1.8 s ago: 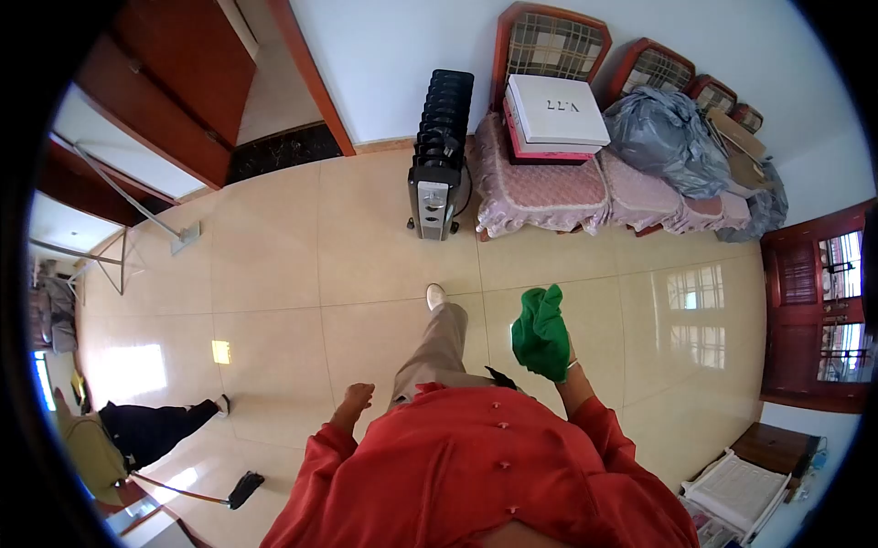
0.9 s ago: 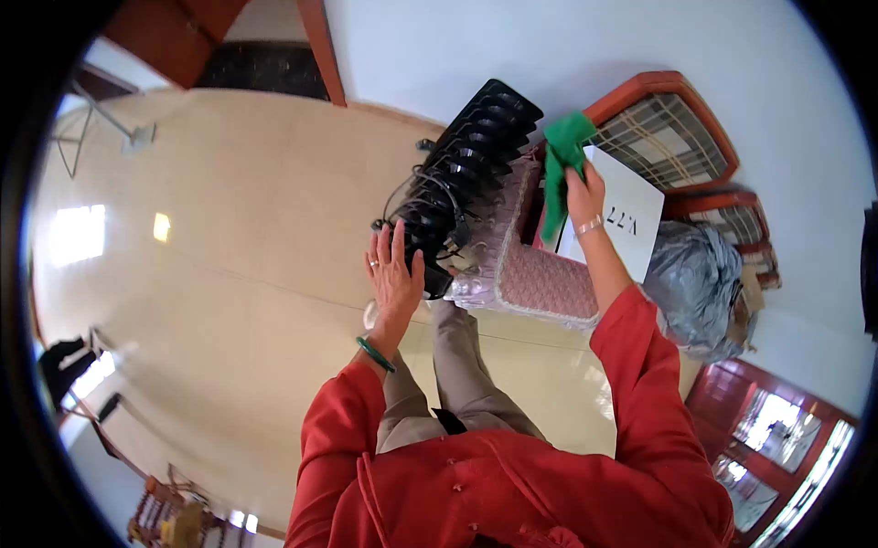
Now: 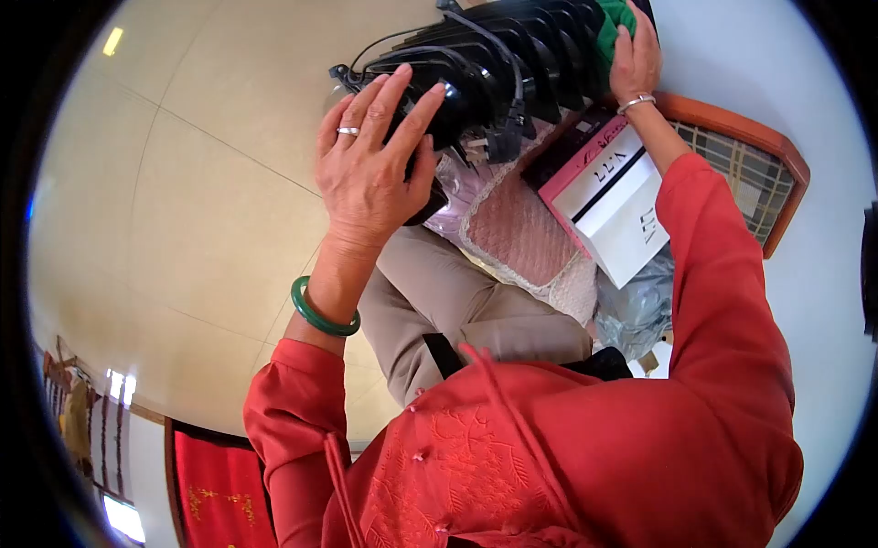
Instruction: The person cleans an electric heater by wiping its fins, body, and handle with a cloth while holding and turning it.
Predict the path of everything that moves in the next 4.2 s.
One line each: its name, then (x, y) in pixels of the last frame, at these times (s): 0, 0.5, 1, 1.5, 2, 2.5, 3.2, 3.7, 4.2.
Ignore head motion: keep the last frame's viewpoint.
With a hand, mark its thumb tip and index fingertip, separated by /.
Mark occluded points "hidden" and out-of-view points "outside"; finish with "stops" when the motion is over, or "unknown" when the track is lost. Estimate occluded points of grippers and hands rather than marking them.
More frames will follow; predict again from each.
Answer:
black finned electric heater: (494, 79) (476, 77) (523, 103) (543, 128) (479, 196) (383, 329) (328, 415) (325, 447) (339, 436)
green cloth: (613, 27) (604, 11) (616, 22) (624, 34) (594, 66) (452, 163) (290, 393) (276, 399) (273, 399)
left hand: (413, 132)/(436, 88) (414, 125)/(392, 56) (441, 138)/(428, 93) (426, 146)/(361, 127) (342, 235)/(269, 211) (290, 367)/(242, 377) (321, 441)/(299, 451) (335, 443)/(317, 454) (355, 434)/(340, 446)
right hand: (622, 23)/outside (623, 27)/(628, 4) (631, 40)/(637, 19) (635, 48)/(645, 27) (606, 75)/(626, 42) (470, 164)/(480, 112) (308, 380)/(270, 393) (290, 388)/(256, 407) (285, 383)/(252, 406)

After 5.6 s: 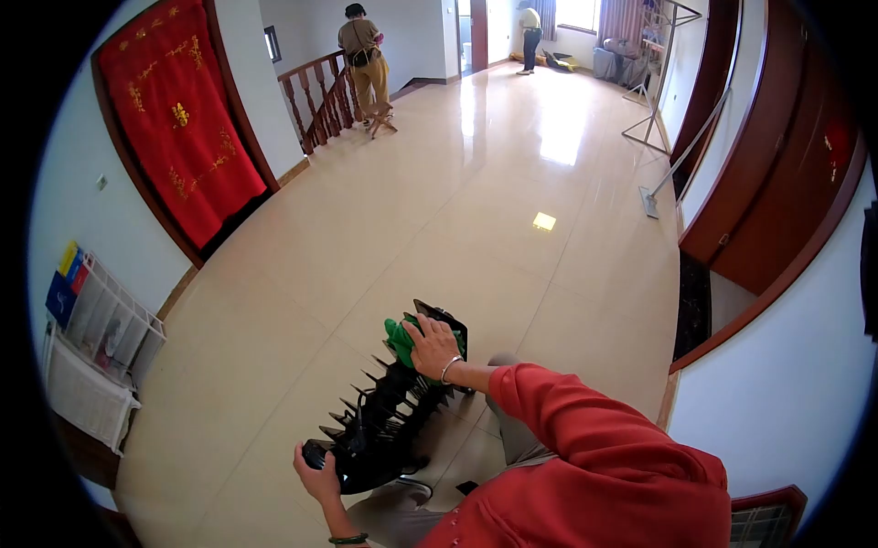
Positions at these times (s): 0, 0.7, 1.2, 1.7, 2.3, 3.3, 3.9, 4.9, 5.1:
green cloth: (401, 340) (379, 358) (388, 359) (390, 359) stops
left hand: (328, 455)/(299, 444) (312, 466)/(285, 460) (314, 472)/(288, 460) (317, 473)/(292, 463) stops
right hand: (416, 350)/(407, 324) (392, 366)/(385, 340) (399, 367)/(393, 340) (401, 368)/(397, 339) stops

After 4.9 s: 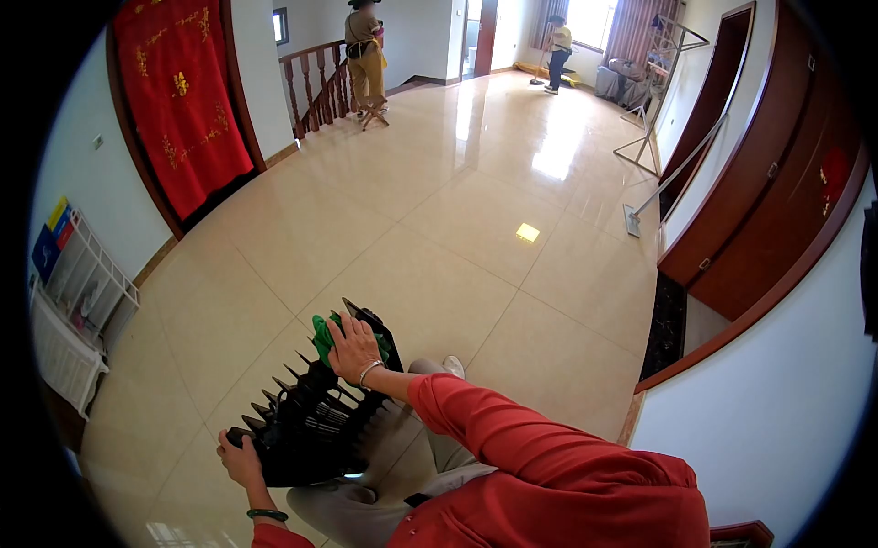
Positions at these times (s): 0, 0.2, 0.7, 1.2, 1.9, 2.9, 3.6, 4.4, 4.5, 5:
green cloth: (325, 337) (325, 337) (325, 336) (326, 336) (332, 345) (394, 424) (359, 306) (345, 305) stops
right hand: (335, 348)/(333, 318) (335, 348)/(333, 318) (336, 347)/(333, 318) (336, 346)/(334, 317) (339, 346)/(336, 322) (388, 397)/(397, 403) (366, 333)/(366, 314) (336, 319)/(336, 300) (327, 315)/(332, 303) (324, 318)/(335, 313)

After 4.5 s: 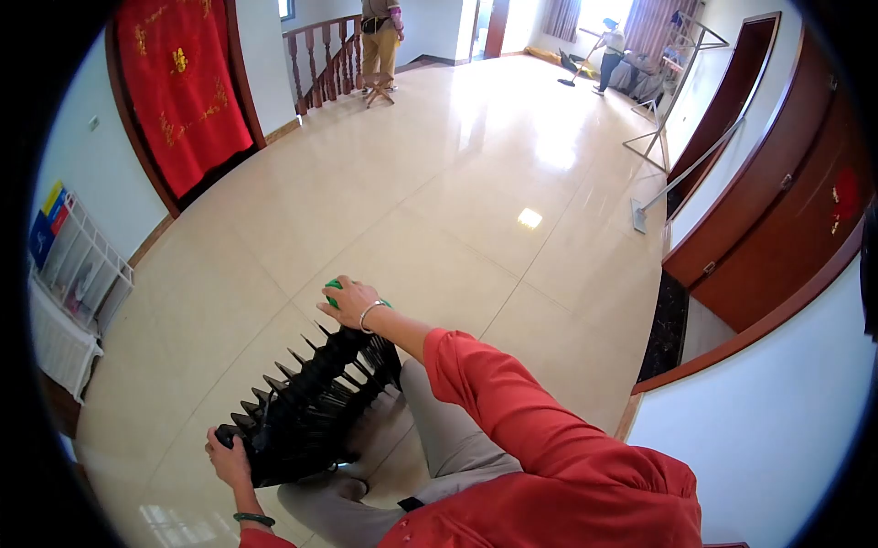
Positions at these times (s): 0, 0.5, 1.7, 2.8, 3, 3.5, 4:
green cloth: (336, 292) (337, 292) (375, 332) (316, 342) (318, 327) (327, 356) (394, 454)
right hand: (322, 306)/(327, 293) (318, 310)/(331, 303) (390, 366)/(363, 340) (317, 368)/(296, 355) (307, 354)/(283, 341) (330, 375)/(295, 348) (387, 427)/(366, 404)

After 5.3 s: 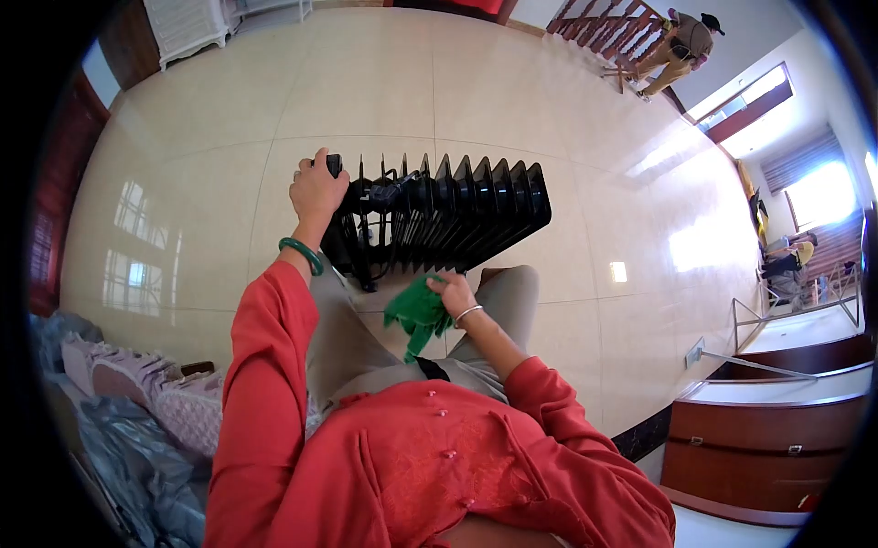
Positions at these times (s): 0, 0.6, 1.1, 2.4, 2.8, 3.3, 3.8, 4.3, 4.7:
black finned electric heater: (432, 215) (423, 227) (411, 228) (434, 212) (431, 211) (448, 227) (449, 231) (429, 229) (436, 224)
green cloth: (417, 311) (427, 165) (432, 172) (428, 264) (432, 180) (435, 180) (433, 183) (423, 177) (435, 185)
black power cord with plug: (388, 189) (388, 189) (388, 189) (388, 189) (388, 189) (372, 163) (357, 138) (343, 115) (339, 135)
left hand: (341, 174)/(323, 150) (335, 174)/(320, 150) (333, 178)/(319, 153) (345, 174)/(326, 150) (344, 172)/(324, 149) (394, 184)/(386, 179) (407, 190)/(393, 177) (325, 128)/(330, 129) (333, 149)/(326, 150)
right hand: (427, 287)/(432, 285) (411, 179)/(424, 153) (421, 194)/(433, 168) (444, 248)/(437, 249) (430, 190)/(440, 170) (411, 211)/(421, 191) (417, 209)/(421, 197) (404, 204)/(412, 187) (412, 221)/(426, 190)

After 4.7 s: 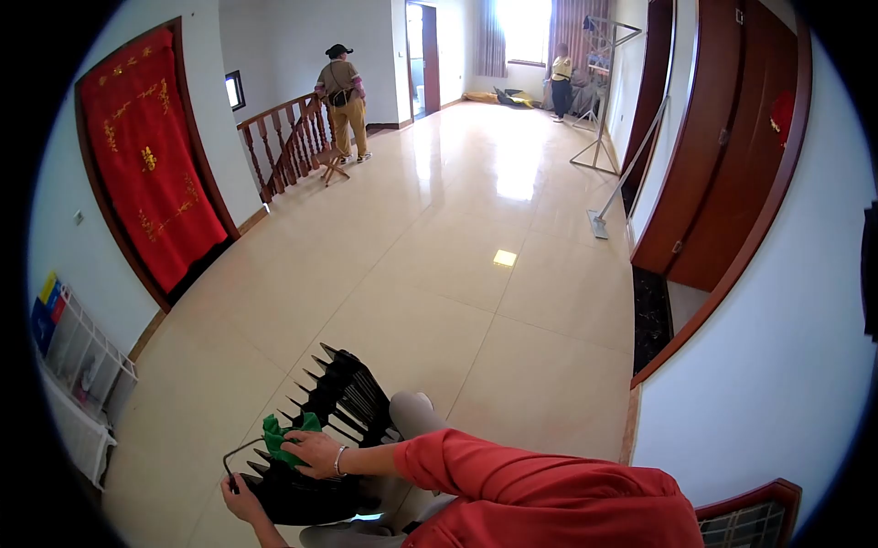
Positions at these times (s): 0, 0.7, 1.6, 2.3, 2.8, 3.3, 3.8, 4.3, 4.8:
black finned electric heater: (324, 445) (322, 440) (319, 442) (324, 441) (314, 441) (305, 441) (308, 442) (315, 430) (320, 432)
green cloth: (285, 437) (285, 436) (274, 428) (283, 439) (391, 498) (250, 440) (290, 467) (270, 474) (261, 467)
right hand: (302, 467)/(286, 445) (299, 469)/(283, 446) (273, 457)/(263, 429) (305, 468)/(290, 447) (369, 490)/(371, 481) (269, 453)/(257, 437) (317, 487)/(299, 472) (275, 468)/(269, 452) (282, 487)/(265, 467)

